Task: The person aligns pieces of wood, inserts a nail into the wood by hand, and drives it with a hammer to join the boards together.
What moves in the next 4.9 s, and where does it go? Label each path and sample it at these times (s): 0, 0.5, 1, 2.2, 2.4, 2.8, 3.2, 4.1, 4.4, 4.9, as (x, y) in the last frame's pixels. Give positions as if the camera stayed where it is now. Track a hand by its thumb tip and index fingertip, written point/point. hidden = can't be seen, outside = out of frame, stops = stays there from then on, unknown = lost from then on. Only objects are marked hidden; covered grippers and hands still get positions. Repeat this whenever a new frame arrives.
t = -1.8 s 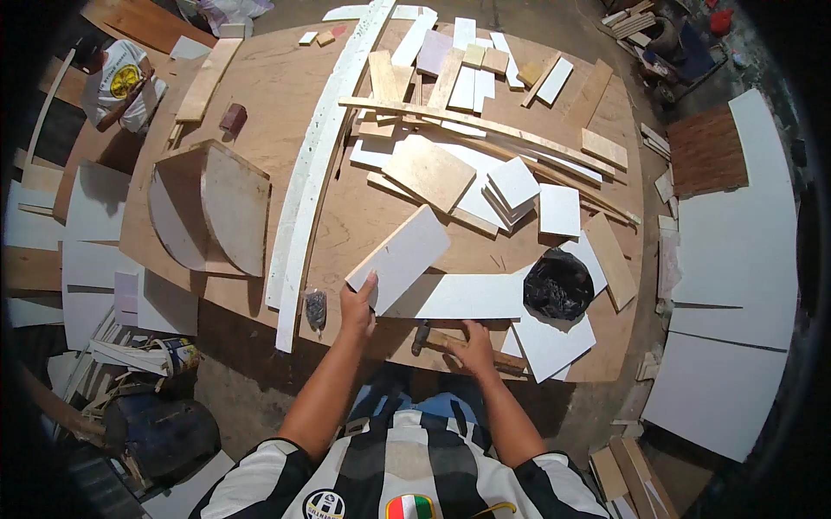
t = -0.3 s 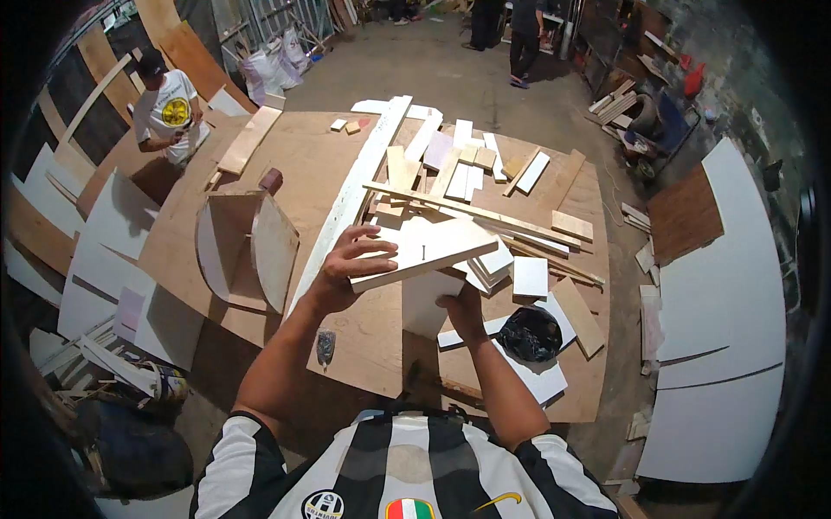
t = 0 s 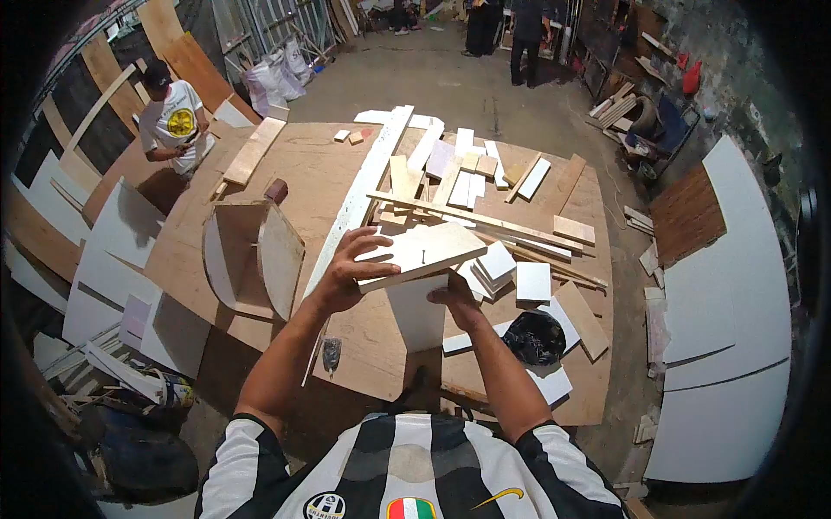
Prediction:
short plywood board with one white face: (422, 253) (421, 249) (410, 254) (437, 267) (426, 274) (444, 271) (433, 272) (436, 284) stops
long white laminated board: (419, 311) (420, 313) (427, 316) (442, 337) (439, 353) (444, 351) hidden hidden hidden hidden
left hand: (387, 281)/(398, 270) (394, 284)/(399, 268) (402, 298)/(414, 286) (428, 359)/(438, 306) (439, 345)/(442, 296) (441, 338)/(442, 279) (417, 332)/(427, 265) (418, 336)/(437, 276) (426, 339)/(438, 278) (425, 342)/(434, 281)
right hand: (426, 297)/(424, 276) (425, 289)/(434, 284) (423, 284)/(438, 289) (427, 297)/(431, 287) (431, 298)/(435, 294) (435, 302)/(437, 292) (420, 307)/(424, 301) (416, 314)/(419, 306) stops

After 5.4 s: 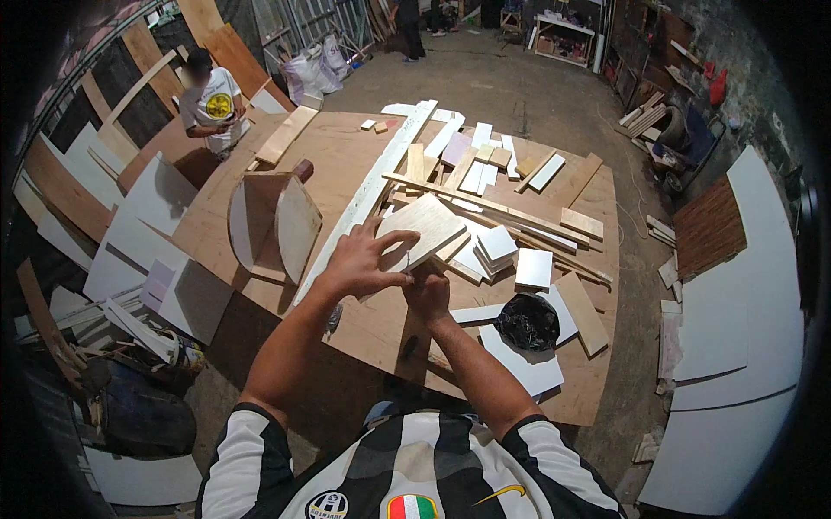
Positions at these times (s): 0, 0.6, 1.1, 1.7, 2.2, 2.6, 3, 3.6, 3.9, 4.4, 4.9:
long white laminated board: hidden (409, 311) (417, 293) (406, 299) (393, 307) (396, 306) stops
wooden-handled hammer: (438, 362) (438, 362) (445, 365) (462, 363) (467, 289) (462, 283) (460, 261) (444, 255) (440, 236) (447, 235) (443, 261)
right hand: (401, 272)/(406, 265) (396, 276)/(405, 262) (453, 384)/(464, 371) (478, 392)/(479, 379) (481, 340)/(496, 304) (481, 337)/(490, 305) (490, 306)/(482, 257) (488, 300)/(469, 250) (487, 288)/(470, 233) (489, 288)/(475, 235) (482, 308)/(466, 258)

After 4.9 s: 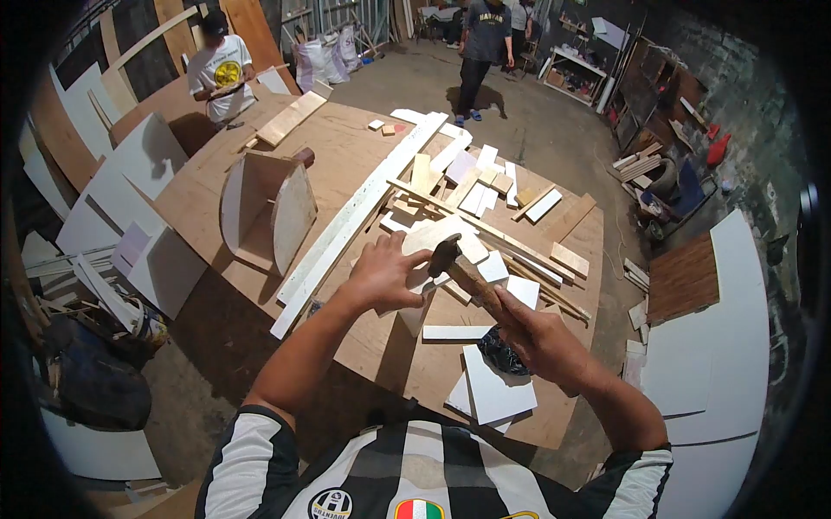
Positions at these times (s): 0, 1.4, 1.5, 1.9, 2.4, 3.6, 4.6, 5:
wooden-handled hammer: (479, 289) (493, 265) (494, 261) (487, 244) (478, 246) (500, 254) (488, 252) (487, 268)
right hand: (503, 335)/(497, 288) (520, 299)/(513, 269) (519, 303)/(511, 264) (515, 271)/(504, 237) (515, 271)/(497, 242) (515, 290)/(515, 250) (513, 294)/(506, 243) (504, 310)/(497, 261)

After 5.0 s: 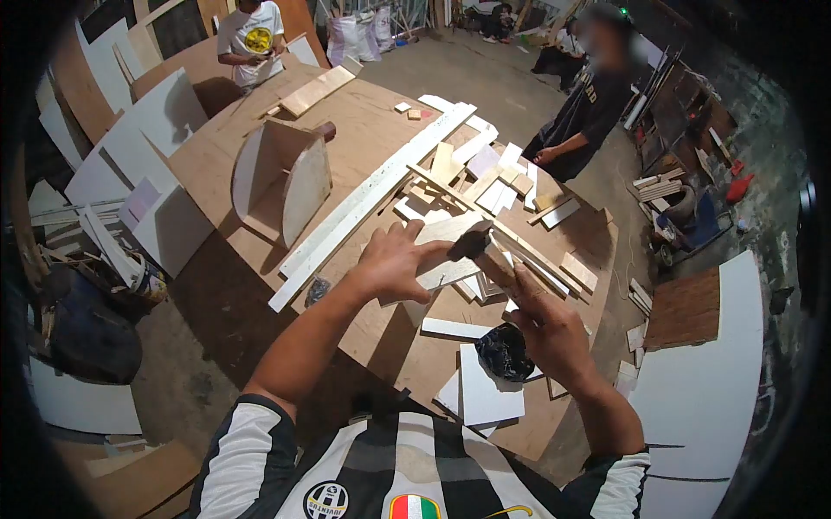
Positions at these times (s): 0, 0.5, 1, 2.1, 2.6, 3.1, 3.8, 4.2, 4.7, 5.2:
short plywood board with one white face: (436, 256) (438, 255) (437, 253) (440, 254) (444, 255) (447, 257) (421, 258) (424, 264) (408, 260) (416, 256)
long white laminated board: (415, 310) (415, 311) (415, 309) (417, 309) (418, 312) (425, 316) (408, 321) (397, 329) (384, 327) (386, 327)
wooden-handled hammer: (503, 275) (489, 293) (503, 277) (488, 296) (487, 300) (433, 377) stops
left hand: (420, 295)/(449, 245) (422, 295)/(451, 245) (421, 294)/(452, 245) (425, 296)/(456, 245) (423, 298)/(456, 245) (444, 301)/(460, 249) (430, 257)/(434, 224) (401, 282)/(408, 265) (409, 277)/(400, 270) (422, 283)/(420, 275)
right hand: (512, 319)/(514, 268) (507, 328)/(502, 283) (509, 324)/(522, 275) (503, 335)/(502, 289) (501, 338)/(502, 293) (435, 391)/(442, 384) (434, 287)/(436, 271) (434, 289)/(433, 264) (420, 304)/(456, 255) (414, 307)/(422, 239)

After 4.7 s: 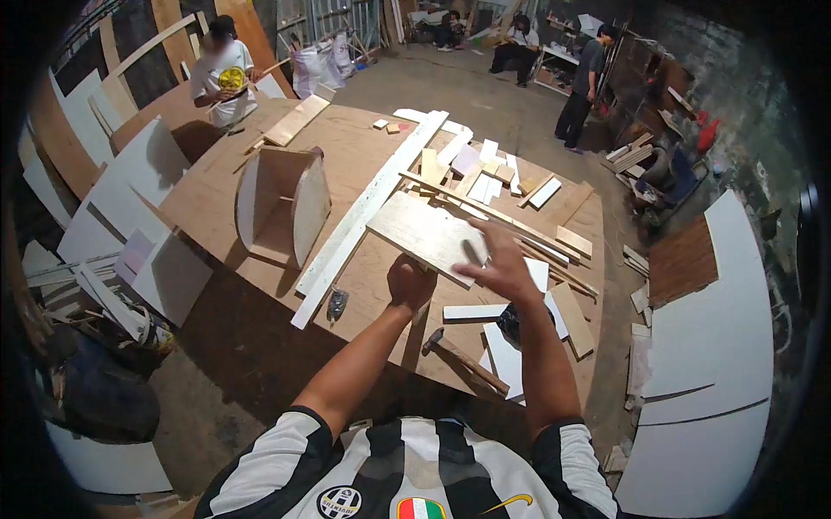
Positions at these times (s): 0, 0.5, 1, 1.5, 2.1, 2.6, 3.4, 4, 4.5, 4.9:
short plywood board with one white face: (431, 237) (436, 236) (436, 237) (435, 248) (421, 270) (426, 267) (437, 243) (433, 242) (434, 236) (440, 242)
long white laminated board: (419, 306) (420, 308) (421, 307) (434, 303) (418, 330) (430, 334) (432, 298) stops
small metal nail: hidden hidden hidden hidden hidden hidden (462, 216) (443, 229) stops
left hand: (432, 257)/(422, 254) (444, 262)/(440, 256) (442, 263)/(440, 255) (439, 267)/(437, 262) (427, 286)/(411, 278) (432, 286)/(419, 283) (444, 268)/(432, 262) (439, 273)/(430, 261) (416, 273)/(403, 262) (442, 235)/(438, 230)
right hand: (455, 266)/(473, 221) (445, 277)/(441, 217) (443, 278)/(441, 217) (502, 283)/(505, 282) (474, 304)/(475, 306) (474, 298)/(472, 302) (470, 220)/(463, 213) (452, 230)/(446, 222) stops

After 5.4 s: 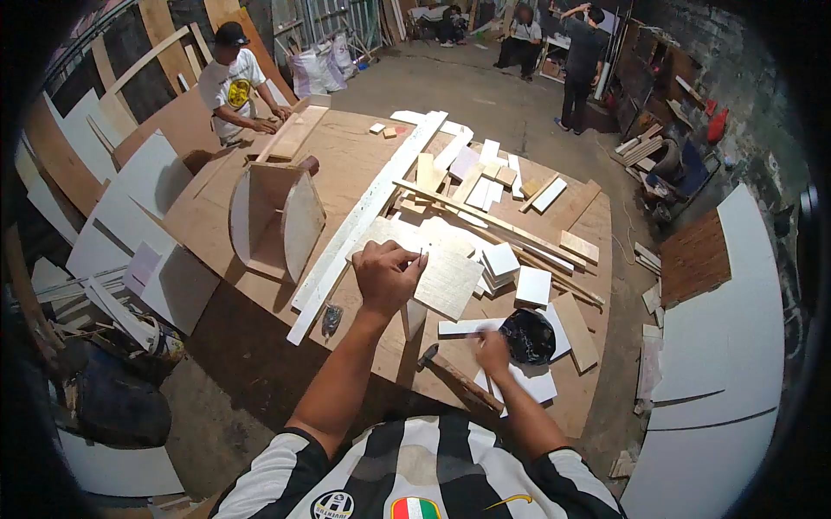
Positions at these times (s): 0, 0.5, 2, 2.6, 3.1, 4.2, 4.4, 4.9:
wooden-handled hammer: (461, 379) (457, 373) (469, 260) (463, 263) (470, 252) (462, 257) (468, 245) (466, 263)
left hand: (425, 259)/(417, 260) (426, 261)/(417, 263) (433, 261)/(419, 263) (428, 260)/(416, 262) (433, 264)/(413, 257) (437, 283)/(412, 259) stops
right hand: (463, 359)/(473, 351) (458, 390)/(469, 383) (491, 288)/(479, 242) (483, 295)/(470, 249) (485, 288)/(479, 241) (485, 292)/(471, 244) (487, 292)/(478, 243) (485, 298)/(476, 251)

